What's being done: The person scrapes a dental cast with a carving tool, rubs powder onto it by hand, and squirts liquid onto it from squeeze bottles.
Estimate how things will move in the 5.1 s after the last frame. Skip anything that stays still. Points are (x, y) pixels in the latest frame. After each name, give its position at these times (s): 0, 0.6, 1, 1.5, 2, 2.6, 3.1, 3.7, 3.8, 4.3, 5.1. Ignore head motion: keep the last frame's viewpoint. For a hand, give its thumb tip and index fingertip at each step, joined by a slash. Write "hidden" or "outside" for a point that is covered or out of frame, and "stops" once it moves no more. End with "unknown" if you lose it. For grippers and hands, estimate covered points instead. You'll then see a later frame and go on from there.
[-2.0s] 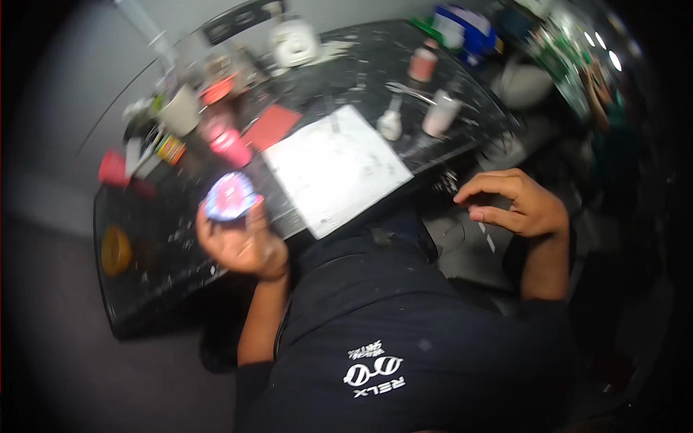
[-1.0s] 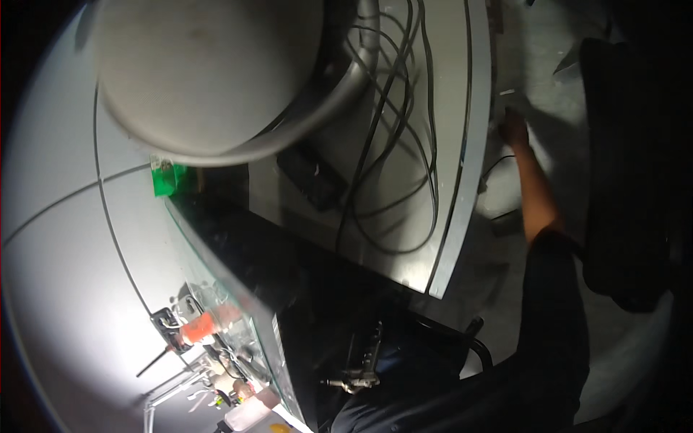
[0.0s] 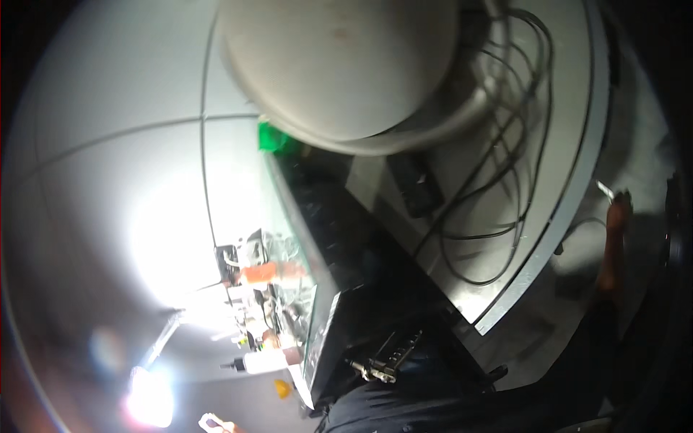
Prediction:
blue and pink dental cast: (210, 423) (251, 389) (258, 389) (268, 404) (265, 411) (269, 412) (270, 412) (273, 399) (272, 398) (268, 405) (272, 396)
metal carving tool: (609, 193) (576, 258) (479, 361) outside outside (239, 432) (236, 432) (280, 391) stops
powder squeeze bottle with black nozzle: (266, 360) (266, 360) (266, 360) (266, 360) (266, 360) (266, 360) (266, 360) (266, 360) (266, 360) (268, 339) (194, 408)
left hand: (201, 417)/(204, 413) (251, 387)/(248, 387) (265, 392)/(254, 389) (273, 409)/(265, 401) (275, 416)/(263, 414) (279, 416)/(265, 416) (280, 417)/(266, 415) (279, 401)/(266, 399) (278, 402)/(267, 398) (273, 411)/(264, 400) (280, 402)/(269, 396)
right hand: (619, 194)/(622, 190) (592, 239)/(594, 231) (582, 386)/(593, 346) outside/(230, 431) (252, 422)/(247, 418) (261, 417)/(254, 418) (261, 416)/(253, 417) (305, 377)/(313, 377) (292, 381)/(299, 382) (282, 341)/(265, 321) (180, 422)/(181, 391)

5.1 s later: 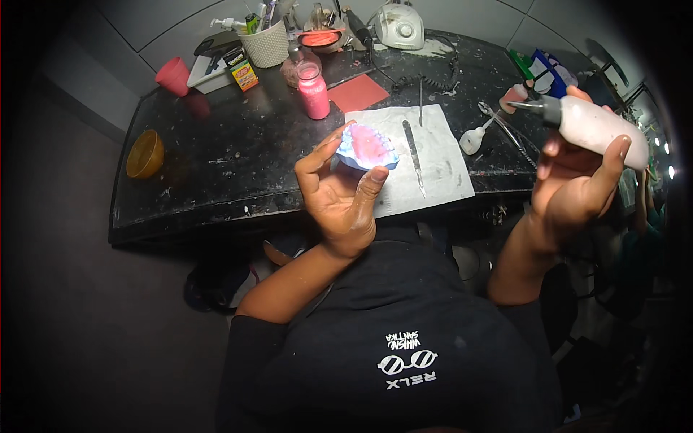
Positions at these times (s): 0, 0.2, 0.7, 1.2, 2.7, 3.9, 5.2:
powder squeeze bottle with black nozzle: (593, 130) (559, 206) (481, 159) (517, 201) (474, 150) (464, 151) (444, 120)
left hand: (384, 169)/(337, 140) (386, 168)/(339, 140) (386, 167)/(340, 143) (383, 171)/(339, 146) (354, 158)/(347, 122) (341, 152)/(350, 122) (347, 154)/(347, 121)
right hand: (627, 144)/(591, 98) (579, 201)/(587, 114) (466, 184)/(493, 112) (438, 190)/(497, 98) (450, 189)/(498, 90) (433, 198)/(476, 103) (414, 142)/(465, 85)

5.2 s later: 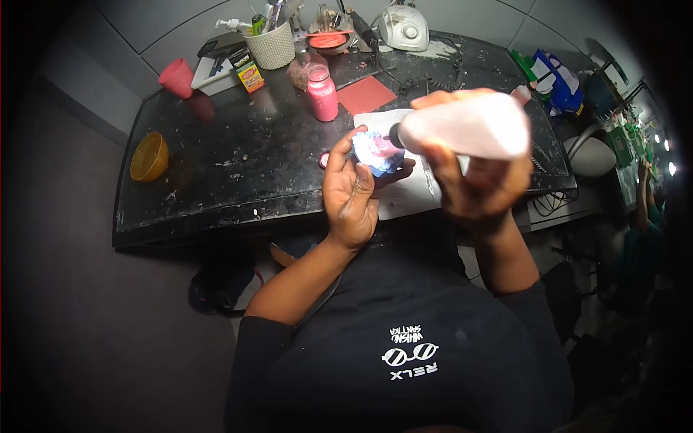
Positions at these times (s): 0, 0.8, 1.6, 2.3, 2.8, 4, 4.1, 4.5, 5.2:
powder squeeze bottle with black nozzle: (463, 128) (497, 176) (473, 146) (494, 161) (465, 121) (486, 152) (470, 122) (480, 138) (467, 128)
left hand: (362, 158)/(360, 124) (366, 166)/(354, 127) (385, 173)/(350, 134) (392, 176)/(351, 137) (395, 178)/(355, 143) stops
right hand: (434, 148)/(483, 94) (439, 170)/(475, 114) (426, 162)/(469, 96) (480, 172)/(508, 101) (437, 129)/(464, 91) (466, 140)/(473, 114) (449, 134)/(464, 106) (444, 137)/(470, 96) (433, 132)/(475, 87)

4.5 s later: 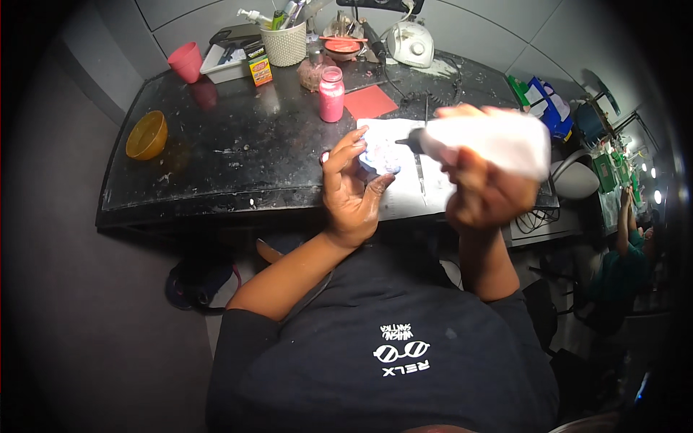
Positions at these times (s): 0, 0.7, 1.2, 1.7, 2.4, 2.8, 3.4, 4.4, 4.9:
powder squeeze bottle with black nozzle: (482, 144) (472, 134) (476, 152) (484, 173) (482, 169) (489, 180) (496, 182) (470, 172) (494, 184)
right hand: (451, 140)/(476, 108) (442, 135)/(481, 101) (446, 150)/(466, 127) (448, 166)/(477, 125) (450, 173)/(479, 145) (452, 174)/(463, 138) (449, 165)/(460, 130) (443, 179)/(466, 129) (437, 175)/(461, 137)

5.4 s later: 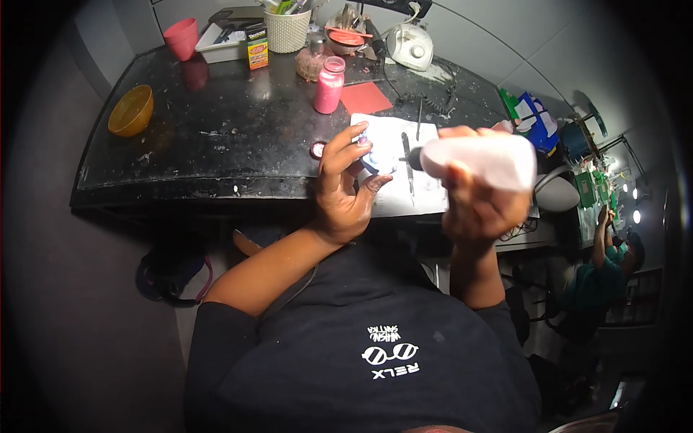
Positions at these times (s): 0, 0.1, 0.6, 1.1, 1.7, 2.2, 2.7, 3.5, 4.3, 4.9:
powder squeeze bottle with black nozzle: (475, 161) (492, 179) (484, 192) (461, 160) (472, 177) (465, 154) (476, 160) (523, 132) (532, 172) (517, 188)
left hand: (390, 175)/(365, 142) (389, 175)/(365, 143) (390, 176)/(367, 144) (388, 174)/(362, 141) (388, 173)/(362, 139) (388, 172)/(363, 139) (388, 172)/(364, 139) (384, 170)/(355, 134) (381, 167)/(349, 130) (376, 165)/(345, 130)
right hand: (464, 173)/(479, 147) (479, 180)/(482, 153) (471, 187)/(477, 153) (444, 172)/(459, 145) (442, 171)/(454, 147) (446, 153)/(456, 132) (474, 160)/(503, 128) (503, 127)/(539, 116) (529, 175)/(535, 169) (497, 179)/(512, 172)

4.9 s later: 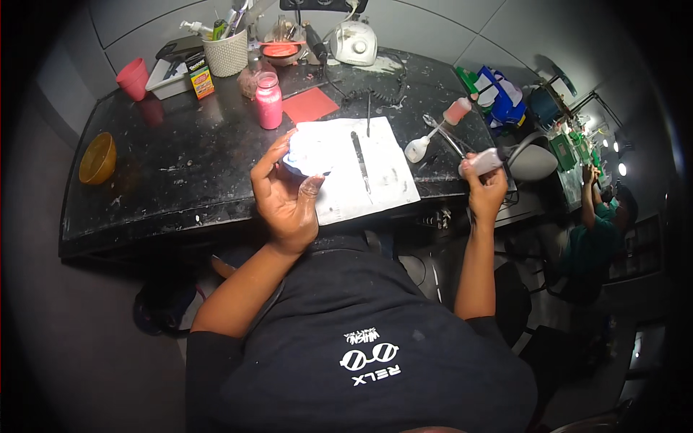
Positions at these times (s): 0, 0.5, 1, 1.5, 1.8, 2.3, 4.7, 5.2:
powder squeeze bottle with black nozzle: (484, 162) (474, 152) (480, 146) stops
small white dropper bottle: (417, 149) (417, 149) (417, 149) (444, 148) (448, 154) (438, 157) (411, 158) (407, 154)
right hand: (464, 156)/(479, 147) (453, 155)/(462, 149) (417, 154)/(441, 139) (440, 149)/(443, 132) (444, 155)/(445, 142) (432, 158)/(433, 142) (402, 163)/(405, 144) (399, 157)/(401, 141)

